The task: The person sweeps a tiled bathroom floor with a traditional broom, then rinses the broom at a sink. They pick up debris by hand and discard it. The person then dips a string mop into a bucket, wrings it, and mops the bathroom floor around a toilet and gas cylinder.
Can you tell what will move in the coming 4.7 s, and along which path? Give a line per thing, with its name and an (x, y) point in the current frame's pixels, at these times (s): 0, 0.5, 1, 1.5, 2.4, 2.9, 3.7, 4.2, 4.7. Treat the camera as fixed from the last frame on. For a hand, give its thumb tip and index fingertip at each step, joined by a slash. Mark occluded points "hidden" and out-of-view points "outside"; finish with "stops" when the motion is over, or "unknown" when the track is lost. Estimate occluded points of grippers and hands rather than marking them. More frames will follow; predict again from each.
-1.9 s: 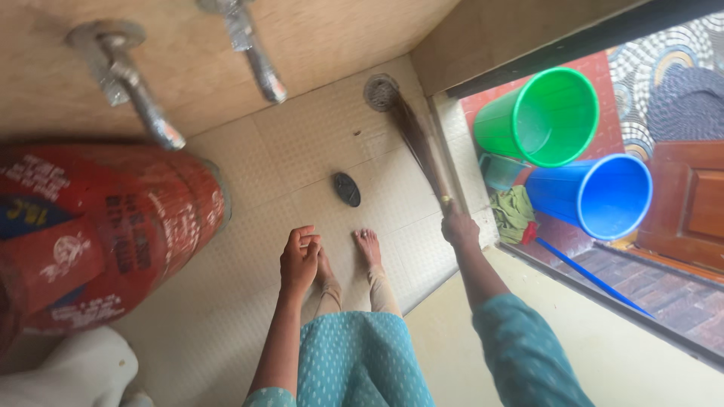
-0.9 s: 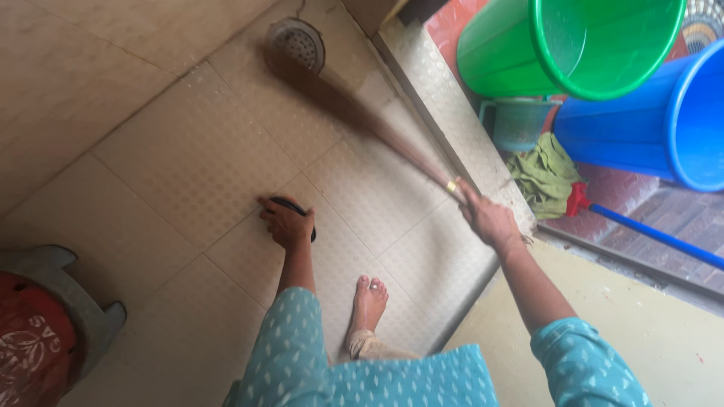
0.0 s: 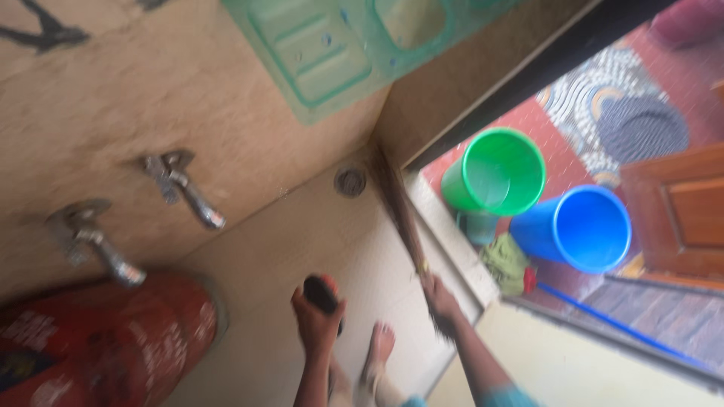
brown stick broom: (407, 232) (285, 321) (356, 297) (422, 258) (365, 253) (356, 271) outside (352, 362) (361, 309)
black oval scrub brush: (322, 298) (314, 295) (311, 306) (348, 290) (362, 28) (347, 29) hidden hidden hidden
left hand: (346, 302)/(308, 283) (338, 302)/(292, 286) (335, 313)/(286, 299) (371, 307)/(313, 264) (366, 110)/outside (393, 136)/(409, 66) (320, 393)/(329, 370) (315, 381)/(324, 360) (331, 368)/(341, 350)
right hand: (419, 273)/(422, 278) (364, 347)/(359, 320) (395, 341)/(397, 322) (425, 290)/(432, 293) (374, 291)/(366, 305) (359, 302)/(349, 317) outside outside (333, 373)/(339, 367)

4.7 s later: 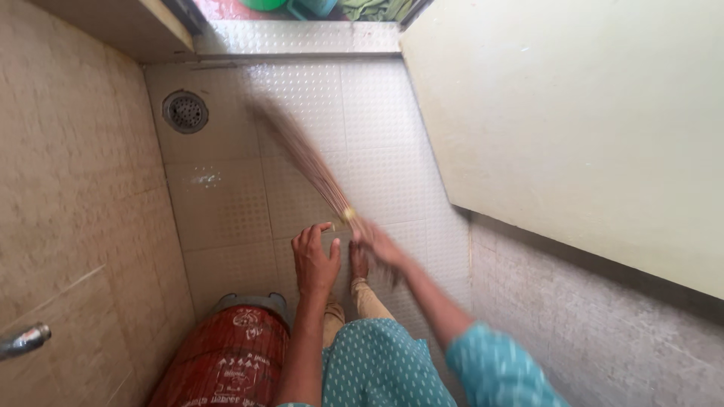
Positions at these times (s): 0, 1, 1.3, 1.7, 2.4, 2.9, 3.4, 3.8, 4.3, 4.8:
brown stick broom: (320, 179) (326, 126) (396, 182) (271, 162) (291, 205) (261, 251) (349, 298) (441, 327) (332, 276) (306, 237)
left hand: (337, 241)/(328, 225) (311, 223)/(297, 209) (292, 236)/(276, 223) (286, 250)/(272, 237) (295, 270)/(282, 254) (321, 303)/(309, 288) (345, 343)/(324, 326) (328, 343)/(302, 321) (339, 353)/(309, 326) (326, 317)/(293, 293)
right hand: (356, 234)/(359, 224) (346, 173)/(350, 154) (389, 225)/(395, 207) (313, 205)/(316, 189) (341, 268)/(345, 246) (319, 285)/(323, 269) (340, 346)/(343, 323) (414, 348)/(415, 341) (366, 337)/(371, 312) (333, 285)/(337, 270)

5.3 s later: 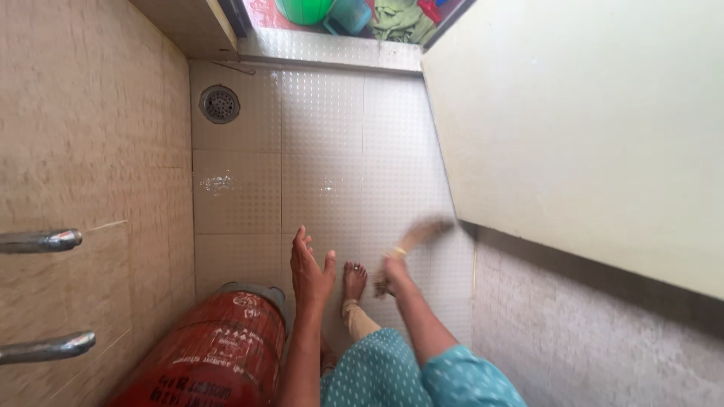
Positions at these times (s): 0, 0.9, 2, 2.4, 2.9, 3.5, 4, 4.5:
brown stick broom: (409, 241) (260, 178) (292, 106) (257, 215) (248, 250) (276, 233) (325, 246) (384, 347)
left hand: (331, 253)/(300, 227) (267, 215)/(230, 196) (314, 242)/(283, 257) (313, 248)/(282, 267) (292, 283)/(261, 309) (312, 274)/(285, 301) (356, 345)/(330, 377) outside
right hand: (381, 251)/(379, 254) (303, 221)/(309, 209) (353, 130)/(338, 116) (304, 190)/(290, 190) (281, 219)/(265, 216) (308, 213)/(312, 206) (366, 247)/(368, 235) (395, 314)/(384, 315)

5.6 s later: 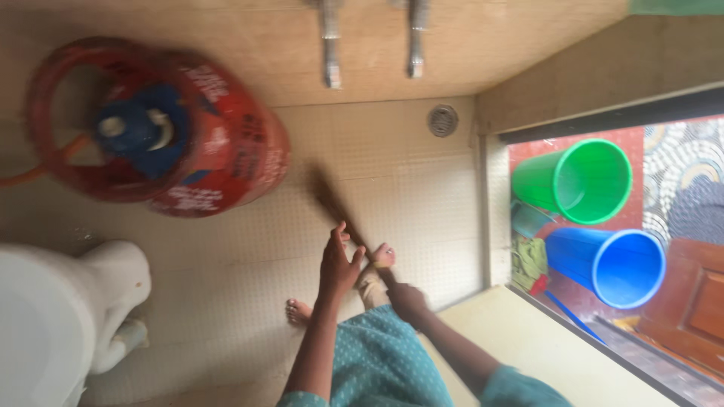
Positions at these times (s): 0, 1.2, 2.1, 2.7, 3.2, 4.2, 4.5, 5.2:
brown stick broom: (345, 223) (449, 195) (484, 195) (464, 200) (425, 186) (465, 198) (471, 219) (435, 197)
left hand: (363, 249)/(342, 223) (398, 194)/(384, 165) (446, 198)/(432, 169) (447, 203)/(435, 174) (431, 201)/(416, 171) (443, 200)/(429, 172) (433, 199)/(419, 168) (410, 209)/(397, 178)
right hand: (405, 281)/(397, 258) (460, 246)/(468, 234) (502, 244)/(510, 238) (479, 238)/(491, 228) (441, 229)/(450, 220) (481, 237)/(487, 219) (464, 254)/(476, 243) (438, 231)/(446, 223)

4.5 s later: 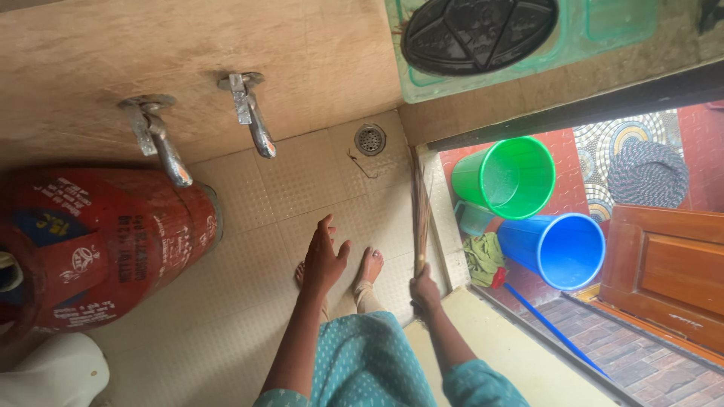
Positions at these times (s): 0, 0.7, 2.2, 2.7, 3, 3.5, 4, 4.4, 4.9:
brown stick broom: (421, 230) (380, 216) (390, 213) (352, 239) (401, 206) (387, 208) (404, 124) stops
left hand: (349, 243)/(330, 216) (329, 257)/(310, 229) (318, 257)/(298, 230) (320, 261)/(300, 234) (322, 262)/(302, 235) (330, 260)/(311, 234) (310, 270)/(306, 255) (258, 273)/(259, 260) (277, 230)/(277, 218)
right hand: (408, 276)/(420, 261) (379, 258)/(386, 247) (403, 267)/(410, 243) (388, 289)/(382, 259) (404, 255)/(409, 232) (414, 241)/(406, 238) (412, 227)/(405, 218) (339, 258)/(339, 257) (315, 216)/(314, 202)

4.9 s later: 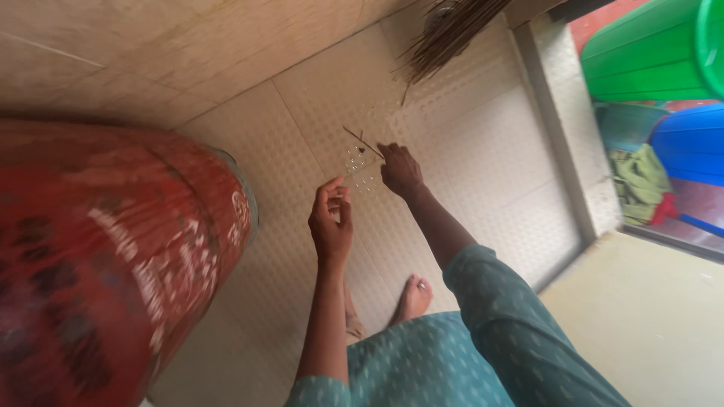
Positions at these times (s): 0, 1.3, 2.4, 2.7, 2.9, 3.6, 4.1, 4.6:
thin broken broom twigs: (363, 142) (361, 137) (429, 149) (549, 196) outside hidden hidden hidden
left hand: (347, 199)/(343, 180) (348, 165)/(344, 142) (369, 219)/(367, 199) (388, 265)/(389, 248) (447, 299)/(453, 274) outside unknown
right hand: (385, 169)/(379, 148) (367, 177)/(363, 151) (423, 162)/(420, 166) (482, 197)/(471, 196) (533, 223)/(518, 215) outside outside unknown

